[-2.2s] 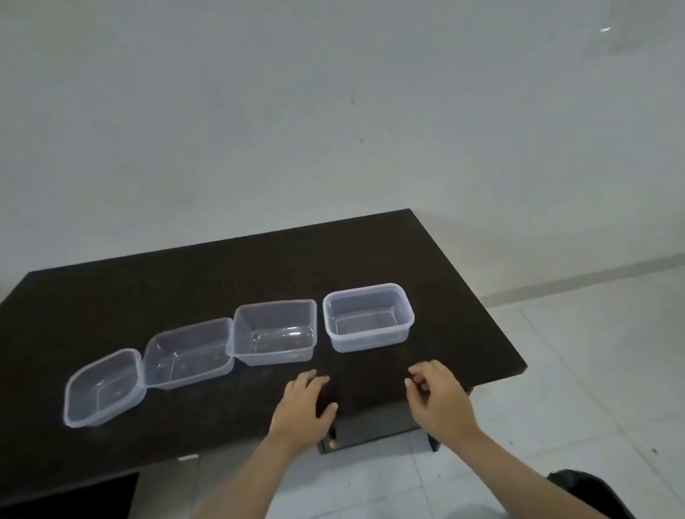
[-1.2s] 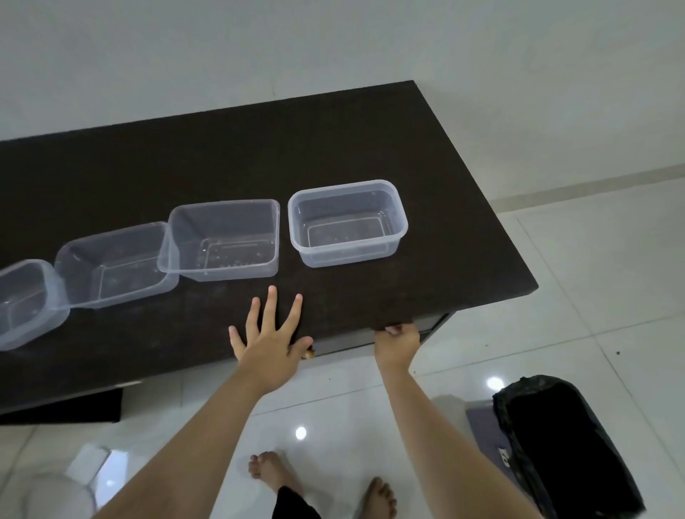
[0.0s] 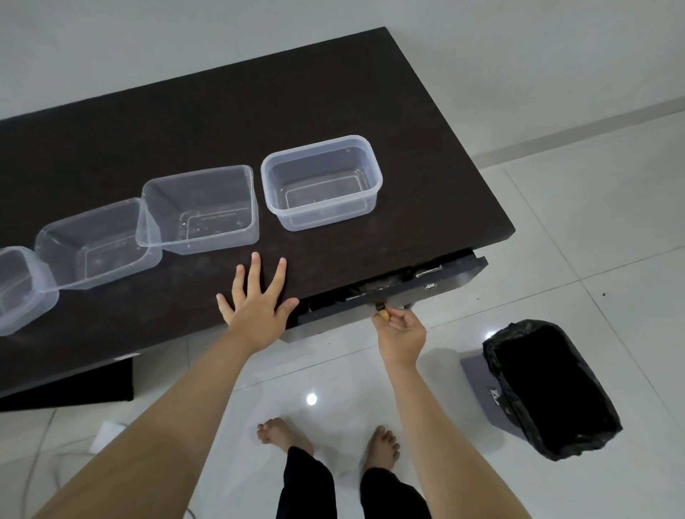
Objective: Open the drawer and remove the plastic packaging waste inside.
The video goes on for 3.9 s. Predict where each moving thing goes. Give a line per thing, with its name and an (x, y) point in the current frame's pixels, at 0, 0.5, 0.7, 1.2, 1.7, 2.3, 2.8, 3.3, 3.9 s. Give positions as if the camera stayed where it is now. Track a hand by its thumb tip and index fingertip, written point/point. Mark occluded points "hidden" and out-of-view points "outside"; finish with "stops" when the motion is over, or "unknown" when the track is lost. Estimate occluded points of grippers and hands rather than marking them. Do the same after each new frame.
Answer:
dark desk drawer: (380, 293) (389, 317) (386, 315) (389, 322) (398, 335) (398, 347) (402, 357) (399, 357) (396, 361)
bunch of clear and purple plastic wrappers: hidden (389, 308) (389, 308) (389, 308) (389, 308) (389, 308) (389, 308) (389, 308) (395, 356)
left hand: (295, 294)/(283, 258) (296, 296)/(280, 262) (320, 348)/(285, 311) (325, 364)/(288, 336) (334, 396)/(295, 363) (346, 439)/(306, 399) (358, 478)/(315, 431) (367, 481)/(316, 426) (377, 386)/(351, 351)
right hand: (375, 316)/(383, 310) (392, 360)/(401, 355) (392, 358)/(402, 354) (398, 371)/(408, 366) (408, 398)/(420, 393) (422, 432)/(433, 428) (432, 465)/(445, 464) (437, 469)/(455, 458) (414, 388)/(446, 347)

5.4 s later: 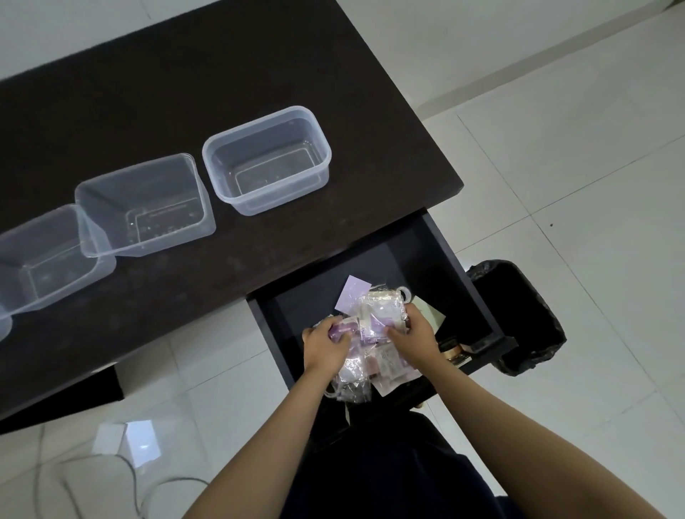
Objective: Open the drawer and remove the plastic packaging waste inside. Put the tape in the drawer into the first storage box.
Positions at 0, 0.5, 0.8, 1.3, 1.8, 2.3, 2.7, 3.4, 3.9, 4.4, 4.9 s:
bunch of clear and purple plastic wrappers: (366, 335) (394, 311) (495, 294) (627, 305) (551, 312) (536, 308) hidden hidden hidden hidden hidden
left hand: (347, 333)/(341, 315) (361, 306)/(365, 299) (452, 278)/(461, 273) (588, 291)/(596, 286) (525, 307)/(522, 301) (531, 320)/(499, 306) (544, 325)/(533, 312) (341, 411)/(336, 397) (347, 381)/(322, 358) (325, 368)/(318, 340) (322, 362)/(324, 349)
right hand: (387, 329)/(390, 316) (407, 300)/(411, 288) (505, 277)/(511, 270) (631, 293)/(639, 287) (571, 311)/(570, 307) (560, 320)/(566, 308) (569, 325)/(561, 315) (407, 377)/(398, 373) (371, 369)/(353, 341) (389, 359)/(373, 350) (392, 352)/(381, 346)

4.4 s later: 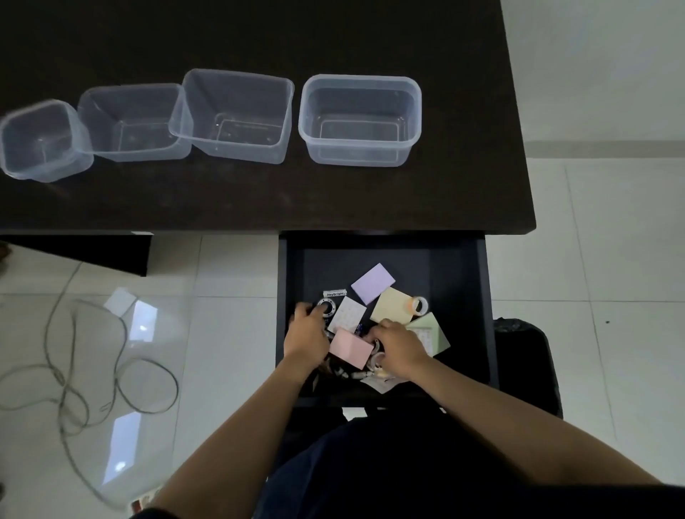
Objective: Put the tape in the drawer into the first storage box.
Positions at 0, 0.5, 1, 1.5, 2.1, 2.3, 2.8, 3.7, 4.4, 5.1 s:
pair of small tape rolls: (322, 310) (325, 314) (326, 313) (320, 331) (275, 320) (204, 334) (27, 302) (23, 143) (34, 141) (34, 141)
pair of small tape rolls: (376, 354) (378, 350) (384, 345) (382, 347) (361, 330) (279, 321) (73, 280) (53, 140) (65, 142) (65, 142)
left hand: (317, 332)/(323, 305) (317, 326)/(324, 316) (311, 328)/(324, 310) (313, 334)/(317, 320) (265, 327)/(273, 313) (196, 343)/(203, 325) (15, 310)/(13, 291) (8, 145)/(14, 133) outside (182, 357)/(188, 339)
right hand: (378, 355)/(367, 339) (384, 351)/(376, 340) (392, 340)/(388, 337) (395, 351)/(390, 353) (368, 335)/(362, 330) (280, 328)/(280, 322) (63, 285)/(68, 296) (50, 137)/(43, 140) (34, 150)/(24, 143) (222, 367)/(222, 352)

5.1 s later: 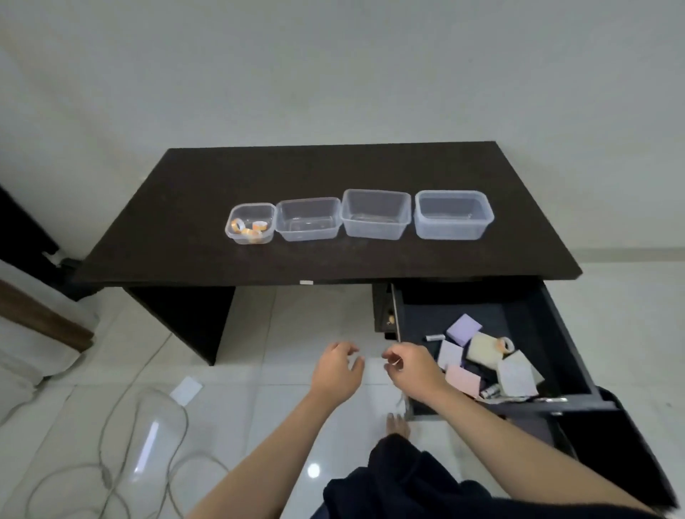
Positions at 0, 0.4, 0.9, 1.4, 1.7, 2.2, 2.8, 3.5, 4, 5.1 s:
pair of small tape rolls: (504, 346) (504, 346) (508, 353) (501, 359) (489, 365) stops
white paper packaging card: (504, 389) (504, 389) (504, 389) (504, 389) (504, 389) (498, 381) (576, 328) (659, 399) hidden hidden
left hand: (361, 353)/(356, 346) (442, 362)/(441, 357) (450, 386)/(437, 381) (446, 388)/(439, 390) (451, 390)/(438, 386) (451, 389)/(438, 383) (532, 385)/(516, 381) (554, 393)/(529, 391) (542, 389)/(522, 383) (444, 393)/(435, 394)
right hand: (387, 364)/(382, 357) (485, 378)/(478, 371) (510, 357)/(501, 346) (502, 359)/(493, 352) (496, 389)/(483, 376) (501, 384)/(499, 388) (584, 332)/(580, 331) (684, 396)/(684, 402) (604, 360)/(597, 357) (523, 383)/(517, 369)

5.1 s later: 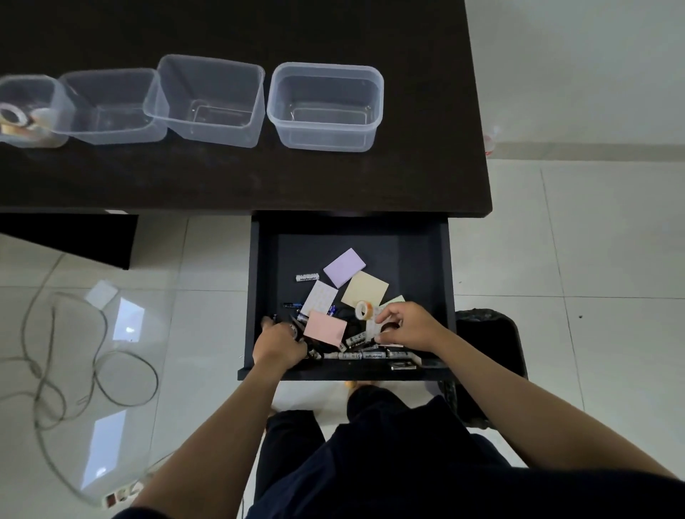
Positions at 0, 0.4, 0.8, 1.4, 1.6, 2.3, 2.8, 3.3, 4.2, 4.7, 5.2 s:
pair of small tape rolls: hidden hidden hidden hidden hidden (307, 337) (308, 335) (281, 326) (170, 308) outside outside
pair of small tape rolls: (365, 310) (375, 317) (367, 317) (372, 318) (373, 319) (374, 325) (375, 319) (342, 324) (226, 286) (72, 244) (19, 106)
left hand: (300, 343)/(292, 342) (305, 344)/(294, 344) (303, 348)/(295, 341) (293, 344)/(296, 336) (299, 349)/(314, 340) (315, 347)/(310, 335) (306, 338)/(305, 330) (274, 332)/(276, 323) (159, 319)/(168, 301) outside outside
right hand: (378, 343)/(376, 327) (390, 316)/(382, 315) (377, 314)/(364, 305) (378, 321)/(378, 322) (380, 323)/(378, 323) (380, 328)/(378, 324) (380, 324)/(382, 324) (345, 333)/(345, 331) (223, 295)/(224, 293) (59, 254)/(61, 249) (4, 104)/(6, 100)

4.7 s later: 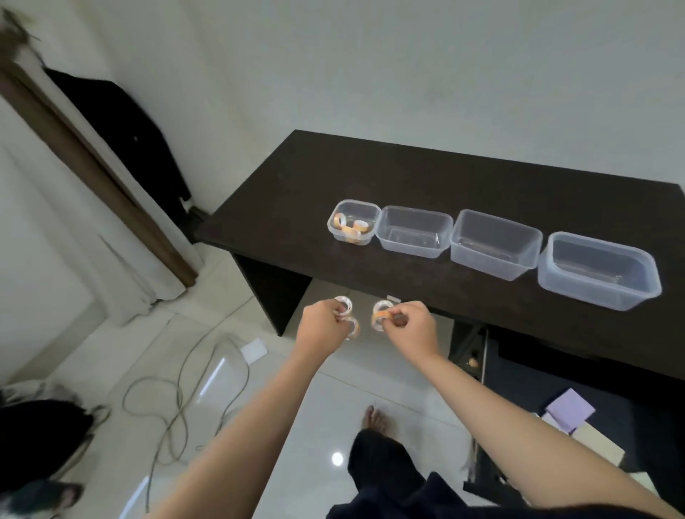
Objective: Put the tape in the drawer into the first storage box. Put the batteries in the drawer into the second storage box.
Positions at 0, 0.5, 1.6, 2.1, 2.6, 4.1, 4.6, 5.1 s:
pair of small tape rolls: (346, 317) (340, 216) (351, 226) (351, 226) (351, 226) hidden hidden hidden
pair of small tape rolls: (382, 316) (365, 219) (367, 222) (367, 222) (367, 222) hidden hidden hidden
pink sticky note pad: (577, 478) (577, 478) (577, 478) (577, 478) (577, 478) (587, 422) (573, 385) (573, 385)
black-handled scissors: outside outside outside outside hidden (649, 472) (633, 431) (629, 432)
white patterned note pad: hidden hidden hidden outside hidden (651, 449) (625, 440) (625, 443)
left hand: (346, 321)/(346, 314) (337, 217)/(339, 208) (361, 316)/(357, 298) (486, 441)/(481, 415) (571, 499)/(563, 492) (570, 418)/(580, 407) (545, 440)/(531, 412) (550, 457)/(527, 409)
right hand: (384, 321)/(387, 318) (367, 218)/(368, 216) (391, 315)/(387, 299) (527, 455)/(521, 435) (642, 513)/(630, 497) (660, 457)/(659, 443) (654, 447)/(659, 438) (602, 455)/(604, 472)

